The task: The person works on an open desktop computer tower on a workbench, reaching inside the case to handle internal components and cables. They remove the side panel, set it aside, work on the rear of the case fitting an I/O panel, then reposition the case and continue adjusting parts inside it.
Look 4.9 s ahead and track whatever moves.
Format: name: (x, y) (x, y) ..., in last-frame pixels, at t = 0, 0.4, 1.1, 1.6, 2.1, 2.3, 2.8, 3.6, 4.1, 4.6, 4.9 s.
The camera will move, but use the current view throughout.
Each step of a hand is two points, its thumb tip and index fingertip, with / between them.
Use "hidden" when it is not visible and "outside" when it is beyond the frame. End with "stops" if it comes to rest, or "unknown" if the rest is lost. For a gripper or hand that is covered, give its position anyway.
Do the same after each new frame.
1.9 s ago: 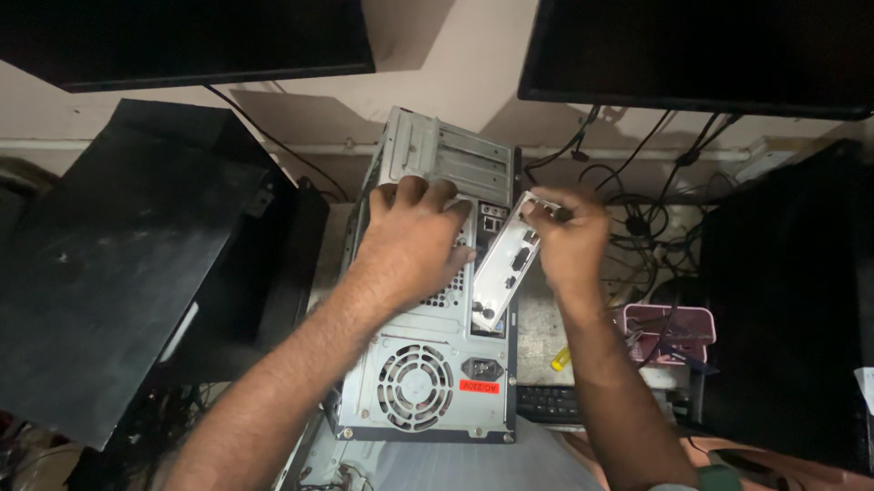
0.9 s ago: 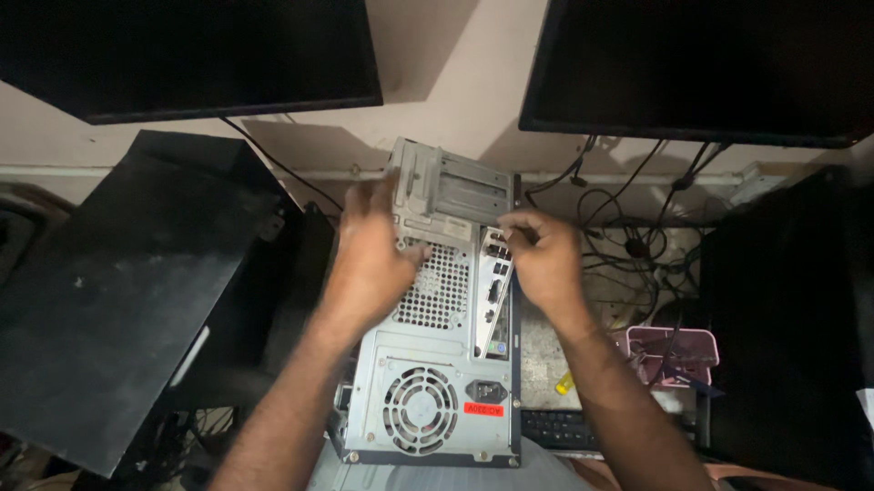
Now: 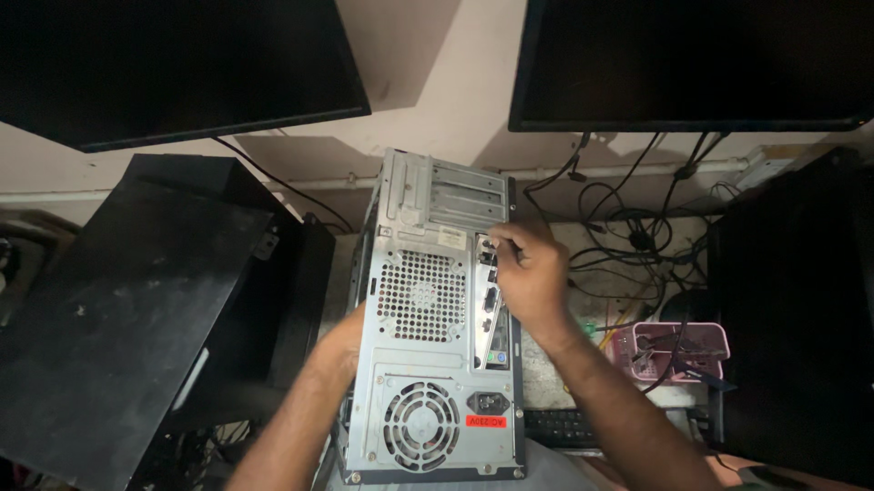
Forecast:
open grey computer tower case: (433, 316) (437, 317) (420, 324) (349, 327) (322, 340) (341, 342) (344, 336) (344, 336) (344, 336) (335, 340) (336, 339)
silver metal I/O shield plate: (488, 300) (493, 302) (498, 310) (469, 328) hidden hidden hidden hidden hidden hidden hidden
left hand: (414, 293)/(429, 296) (430, 304)/(447, 307) (440, 309)/(458, 307) (448, 332)/(448, 313) (441, 345)/(437, 319) (445, 346)/(449, 328) (448, 303)/(450, 306) (448, 308)/(455, 319) (451, 359)/(454, 356) (477, 367)/(447, 338) (474, 357)/(453, 343)
right hand: (501, 240)/(494, 230) (504, 258)/(512, 240) (511, 296)/(518, 264) (465, 301)/(462, 289) (439, 308)/(443, 291) (449, 318)/(447, 306) (443, 299)/(431, 303) (439, 294)/(436, 293) (479, 294)/(479, 268) (468, 333)/(459, 317) (467, 345)/(463, 325)

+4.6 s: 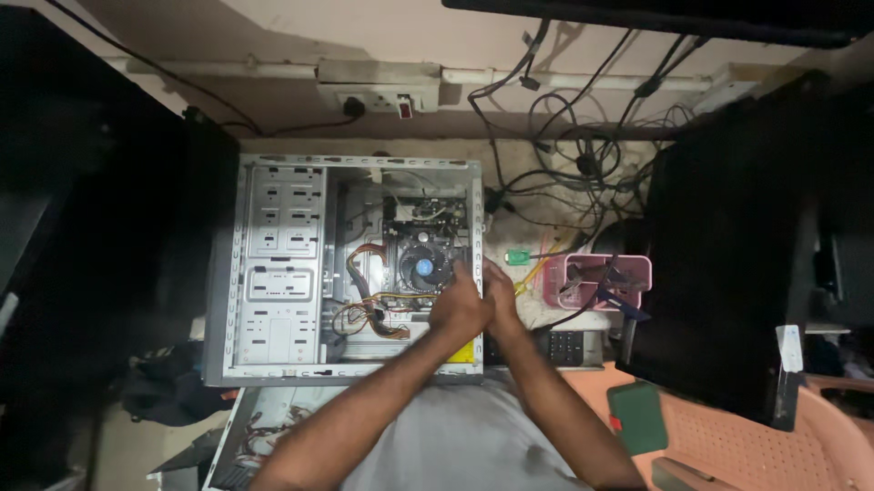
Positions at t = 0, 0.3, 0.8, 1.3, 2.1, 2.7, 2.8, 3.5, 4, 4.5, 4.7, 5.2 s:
silver metal I/O shield plate: hidden hidden (484, 271) (451, 249) (451, 258) (458, 265) stops
left hand: (489, 295)/(459, 267) (483, 285)/(462, 272) (449, 286)/(437, 254) (412, 284)/(411, 243) (410, 294)/(409, 250) (417, 295)/(421, 249) stops
right hand: (478, 263)/(467, 248) (476, 274)/(469, 255) (475, 268)/(480, 239) (444, 237)/(451, 211) (447, 238)/(451, 217) (448, 249)/(462, 223) (449, 248)/(463, 222) (449, 248)/(459, 226) (449, 256)/(462, 224) (463, 249)/(465, 238) (466, 247)/(469, 245) (463, 248)/(469, 250)

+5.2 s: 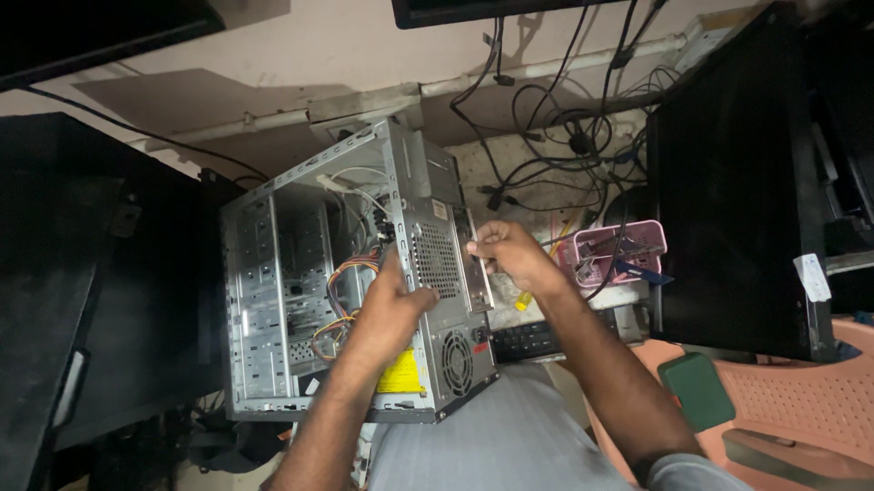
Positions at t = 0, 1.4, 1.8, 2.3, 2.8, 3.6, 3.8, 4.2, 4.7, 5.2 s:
silver metal I/O shield plate: (474, 261) (516, 251) (510, 255) (489, 254) (483, 257) (468, 263) (470, 263) (471, 265) (481, 259) hidden
left hand: (434, 294)/(424, 250) (441, 284)/(428, 246) (442, 284)/(429, 244) (442, 284)/(429, 246) (443, 285)/(430, 248) (445, 286)/(430, 253) (445, 289)/(429, 261) (446, 289)/(430, 265) (478, 277)/(461, 252) (489, 266)/(468, 252)
right hand: (471, 245)/(476, 246) (512, 244)/(494, 231) (515, 241)/(498, 248) (480, 241)/(466, 236) (473, 248)/(456, 233) (462, 236)/(460, 216) (461, 239)/(465, 221) (465, 239)/(446, 243) (480, 240)/(478, 235) (498, 285)/(491, 278)

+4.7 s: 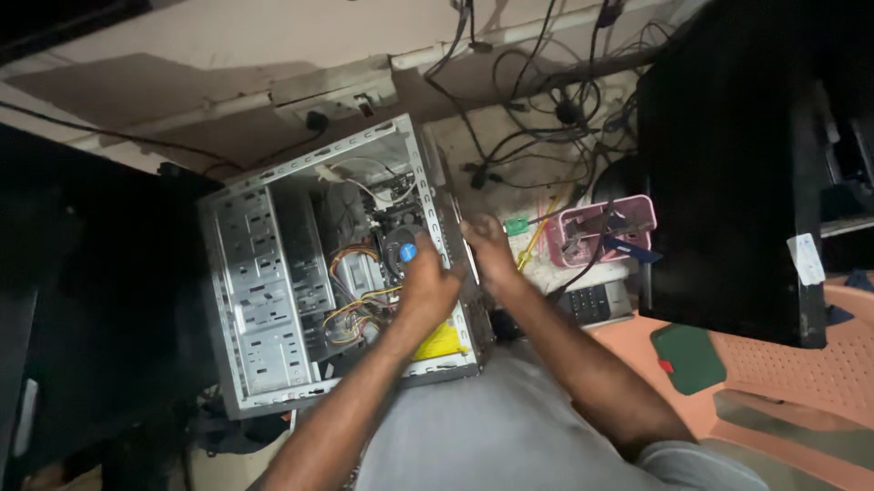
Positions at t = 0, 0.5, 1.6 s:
open grey computer tower case: (344, 270) (352, 268) (361, 259)
left hand: (459, 266)/(441, 240) (473, 251)/(451, 236) (492, 227)/(460, 222)
right hand: (462, 223)/(460, 217) (484, 268)/(477, 260) (457, 221)/(443, 218)

